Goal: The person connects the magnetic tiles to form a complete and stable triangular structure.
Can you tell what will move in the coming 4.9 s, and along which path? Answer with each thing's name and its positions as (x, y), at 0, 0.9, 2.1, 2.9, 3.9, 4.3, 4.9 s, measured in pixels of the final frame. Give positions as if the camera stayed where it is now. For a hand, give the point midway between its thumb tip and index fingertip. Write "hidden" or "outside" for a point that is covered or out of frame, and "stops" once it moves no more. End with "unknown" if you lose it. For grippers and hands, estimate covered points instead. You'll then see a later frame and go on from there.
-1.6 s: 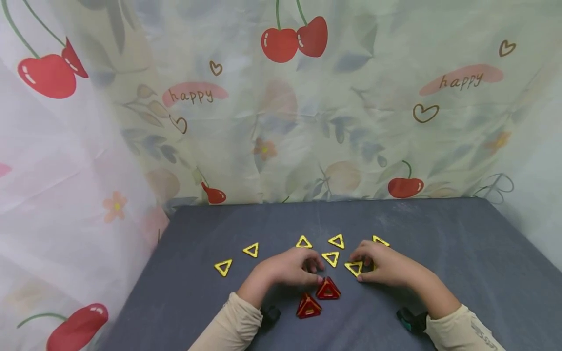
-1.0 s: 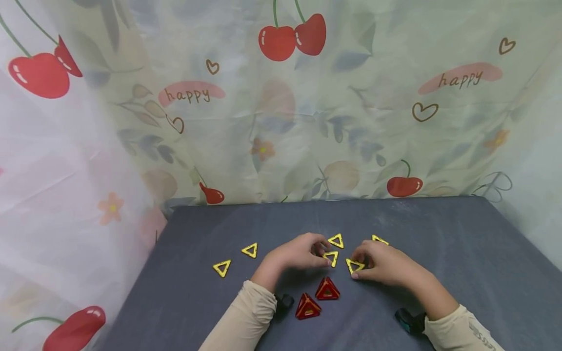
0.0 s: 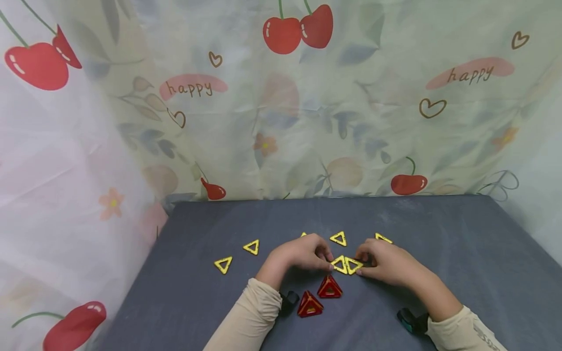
yellow and red triangular magnetic tile: (352, 265) (349, 263) (334, 263) (330, 252) (332, 256) stops
yellow and red triangular magnetic tile: hidden hidden hidden (383, 262) (359, 265) (352, 267) (352, 267)
left hand: (330, 262) (332, 262) (334, 260) (324, 252) (327, 261) stops
right hand: (352, 265) (348, 260) (347, 255) (379, 262) (354, 266) stops

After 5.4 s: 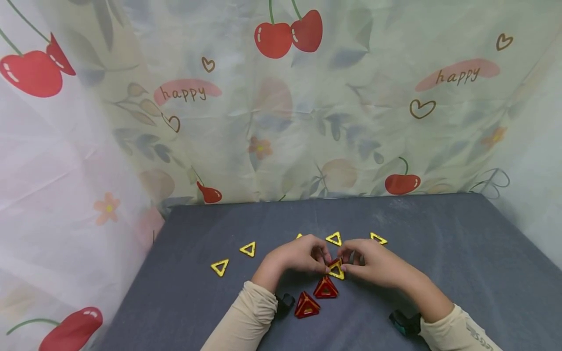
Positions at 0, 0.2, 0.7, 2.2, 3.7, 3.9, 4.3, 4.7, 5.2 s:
yellow and red triangular magnetic tile: (378, 239) (378, 239) (376, 239) (355, 261) (346, 265) (339, 265) stops
left hand: (328, 265) (331, 261) (333, 264) (324, 263) (322, 264) (323, 263) (323, 264) (319, 254) (297, 238)
right hand: (337, 260) (339, 257) (362, 240) (349, 260) (342, 262) (337, 260) (339, 256) (337, 241) (333, 237)

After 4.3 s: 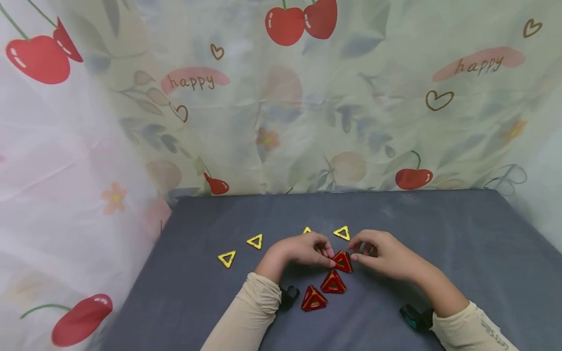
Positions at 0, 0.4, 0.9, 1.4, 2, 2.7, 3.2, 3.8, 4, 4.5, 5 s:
yellow and red triangular magnetic tile: (342, 233) (342, 234) (342, 233) (335, 236) (325, 237) (325, 236) (323, 235) (321, 237) (321, 237) (315, 237) (315, 238)
yellow and red triangular magnetic tile: (307, 231) (308, 232) (308, 234) (312, 239) (315, 238) (314, 238) (312, 239) stops
yellow and red triangular magnetic tile: (256, 242) (256, 242) (256, 242) (256, 242) (256, 242) (256, 242) (270, 235) (302, 234) (303, 235) (307, 236) (308, 237)
left hand: (331, 259) (327, 248) (305, 232) (310, 237) (312, 238) (254, 240) (268, 234) (301, 229) (302, 229) (309, 231) (309, 232)
right hand: (347, 251) (346, 236) (341, 232) (336, 234) (328, 235) (328, 233) (325, 232) (323, 232) (322, 231) (315, 232) (313, 235)

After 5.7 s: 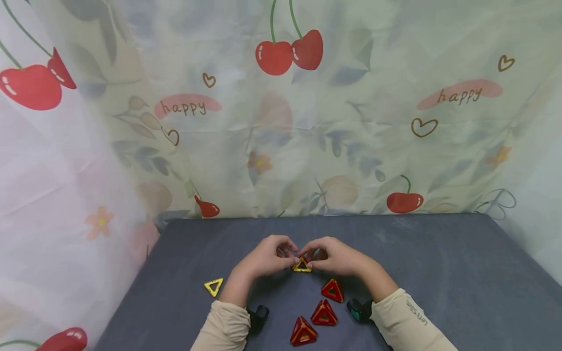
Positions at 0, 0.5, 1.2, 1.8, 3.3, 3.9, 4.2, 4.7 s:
yellow and red triangular magnetic tile: (214, 287) (214, 287) (214, 287) (213, 285) (245, 279) (277, 273) (284, 271) (291, 270)
left hand: (298, 254) (292, 250) (270, 248) (217, 275) (242, 282) (272, 276) (279, 274) (283, 273)

